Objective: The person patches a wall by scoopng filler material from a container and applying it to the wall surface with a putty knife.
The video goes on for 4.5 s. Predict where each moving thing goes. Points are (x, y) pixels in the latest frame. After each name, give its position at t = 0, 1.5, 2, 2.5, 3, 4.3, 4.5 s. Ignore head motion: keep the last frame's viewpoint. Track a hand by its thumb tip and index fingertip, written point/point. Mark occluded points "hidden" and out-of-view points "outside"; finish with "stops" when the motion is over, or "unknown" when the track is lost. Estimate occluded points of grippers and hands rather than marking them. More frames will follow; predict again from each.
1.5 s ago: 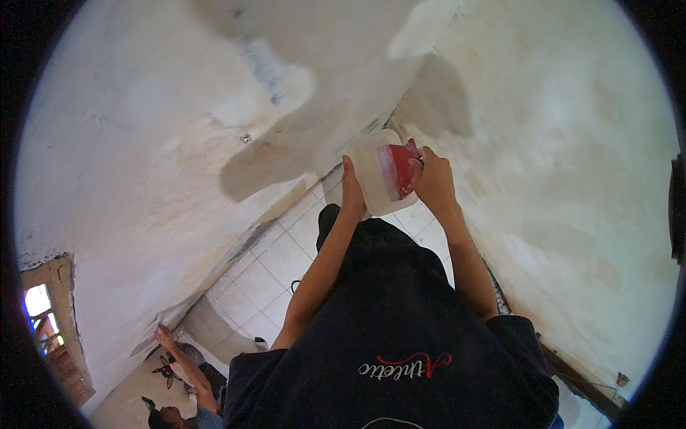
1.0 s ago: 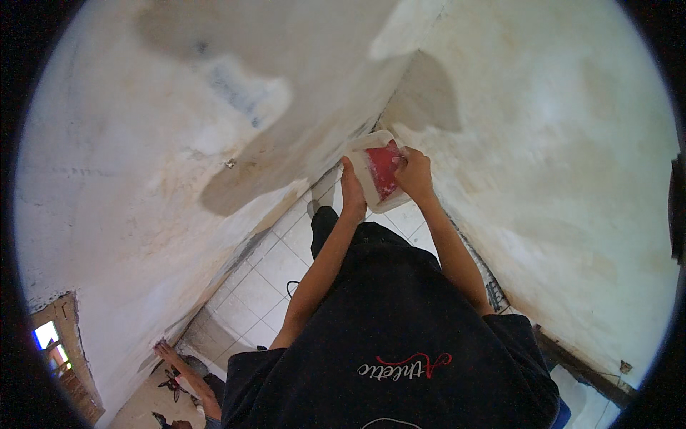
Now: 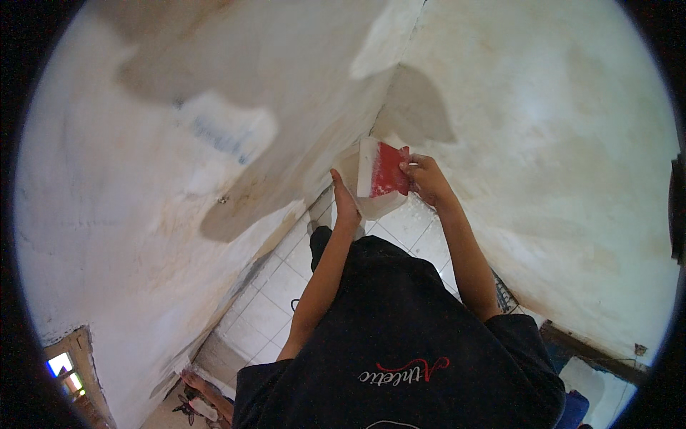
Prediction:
red putty knife: (386, 168) (380, 54) (374, 119) (373, 85) (387, 48) (371, 114) (389, 92)
translucent plastic filler container: (366, 182) (360, 196) (331, 221) (336, 220) (341, 214) (318, 236) (331, 227)
left hand: (331, 170)/(352, 163) (321, 187)/(345, 176) (294, 214)/(315, 195) (294, 218)/(312, 201) (299, 210)/(322, 192) (276, 225)/(293, 210) (292, 212)/(306, 203)
right hand: (402, 163)/(398, 161) (394, 33)/(391, 37) (386, 117)/(385, 119) (382, 79)/(380, 83) (408, 28)/(400, 30) (380, 108)/(376, 114) (402, 90)/(399, 94)

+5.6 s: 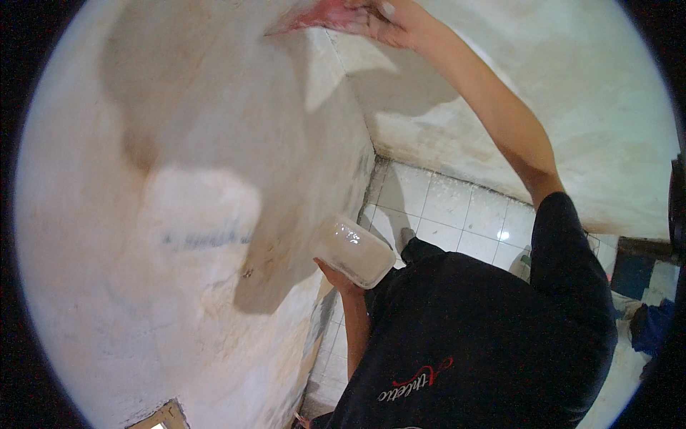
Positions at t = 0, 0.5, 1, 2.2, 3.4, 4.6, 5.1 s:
red putty knife: (314, 16) (374, 106) (346, 134) (366, 119) (370, 222) (368, 220) (366, 218)
translucent plastic filler container: (354, 251) (353, 256) (350, 275) (354, 260) (368, 229) (363, 226) (356, 232)
left hand: (315, 260)/(328, 238) (315, 260)/(327, 240) (314, 283)/(323, 264) (320, 261)/(330, 243) (332, 241)/(349, 217) (332, 234)/(346, 221) (322, 240)/(340, 219)
right hand: outside/(339, 3) (384, 112)/(379, 109) (346, 151)/(346, 139) (375, 118)/(370, 120) (375, 212)/(379, 206) (369, 208)/(370, 203) (372, 204)/(372, 206)

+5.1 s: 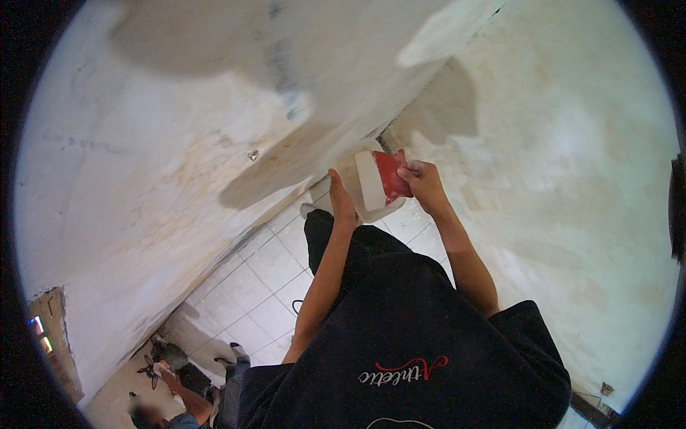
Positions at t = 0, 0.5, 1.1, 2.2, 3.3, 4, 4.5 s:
red putty knife: (384, 178) (390, 159) (375, 87) (368, 113) (378, 167) (358, 159) (365, 147)
translucent plastic filler container: (364, 183) (362, 179) (352, 195) (314, 228) (318, 221) stops
left hand: (332, 169)/(353, 163) (323, 163)/(345, 158) (315, 189)/(334, 177) (277, 223)/(291, 208) (296, 202)/(306, 200) (302, 203)/(307, 207) (302, 199)/(310, 202)
right hand: (400, 170)/(396, 172) (407, 162)/(400, 156) (389, 90)/(383, 90) (374, 113)/(370, 113) (380, 170)/(380, 168) (359, 159)/(357, 159) (368, 149)/(363, 152)

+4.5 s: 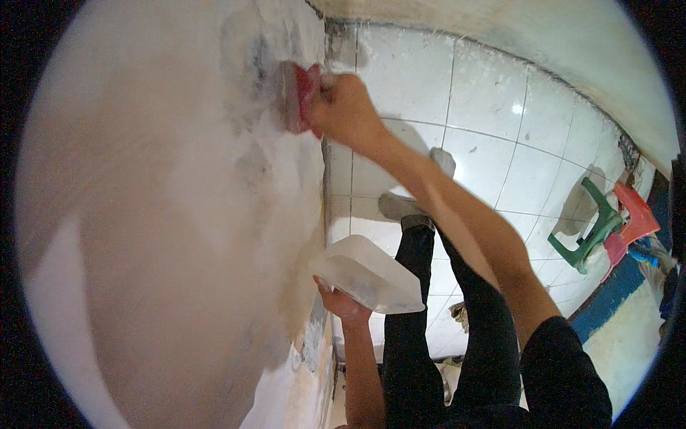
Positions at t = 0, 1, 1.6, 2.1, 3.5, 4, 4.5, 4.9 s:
red putty knife: (300, 98) hidden hidden (174, 375) hidden hidden hidden hidden
translucent plastic filler container: (368, 276) hidden hidden (346, 412) (335, 419) outside outside outside

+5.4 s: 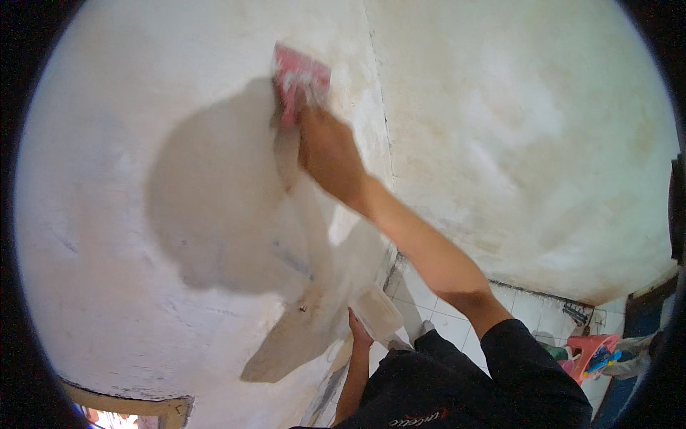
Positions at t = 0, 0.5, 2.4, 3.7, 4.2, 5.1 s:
red putty knife: (300, 82) (371, 213) (422, 304) (409, 300) (404, 293) (366, 272)
translucent plastic filler container: (376, 313) (374, 316) (420, 310) (396, 312) (396, 317) (391, 333)
left hand: (348, 307)/(364, 297) (346, 309)/(362, 300) (397, 307)/(409, 303) (375, 311)/(385, 306) (374, 315)/(382, 310) (367, 330)/(376, 328)
right hand: (308, 134)/(300, 106) (383, 221)/(374, 219) (429, 297)/(428, 295) (418, 296)/(414, 296) (413, 290)/(411, 291) (367, 279)/(368, 278)

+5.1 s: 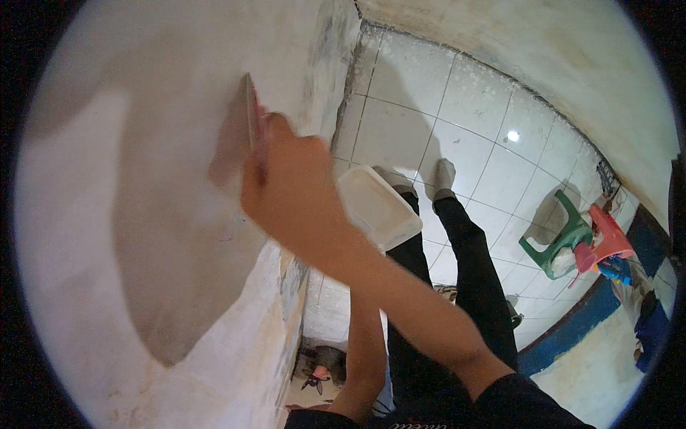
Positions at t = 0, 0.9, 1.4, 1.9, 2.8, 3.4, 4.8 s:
red putty knife: (255, 118) (345, 99) (285, 113) (224, 124) (358, 99) (334, 81) (233, 137)
translucent plastic filler container: (377, 208) (372, 241) (358, 261) (368, 250) (377, 210) (385, 204) (388, 220)
left hand: (325, 213)/(346, 193) (330, 249)/(343, 232) (322, 260)/(332, 239) (321, 269)/(335, 245) (338, 217)/(350, 199) (346, 211)/(358, 195) (346, 225)/(364, 206)
right hand: (262, 146)/(270, 133) (342, 101)/(343, 105) (281, 130)/(290, 135) (221, 154)/(232, 154) (359, 98)/(359, 102) (343, 64)/(341, 77) (235, 188)/(250, 182)

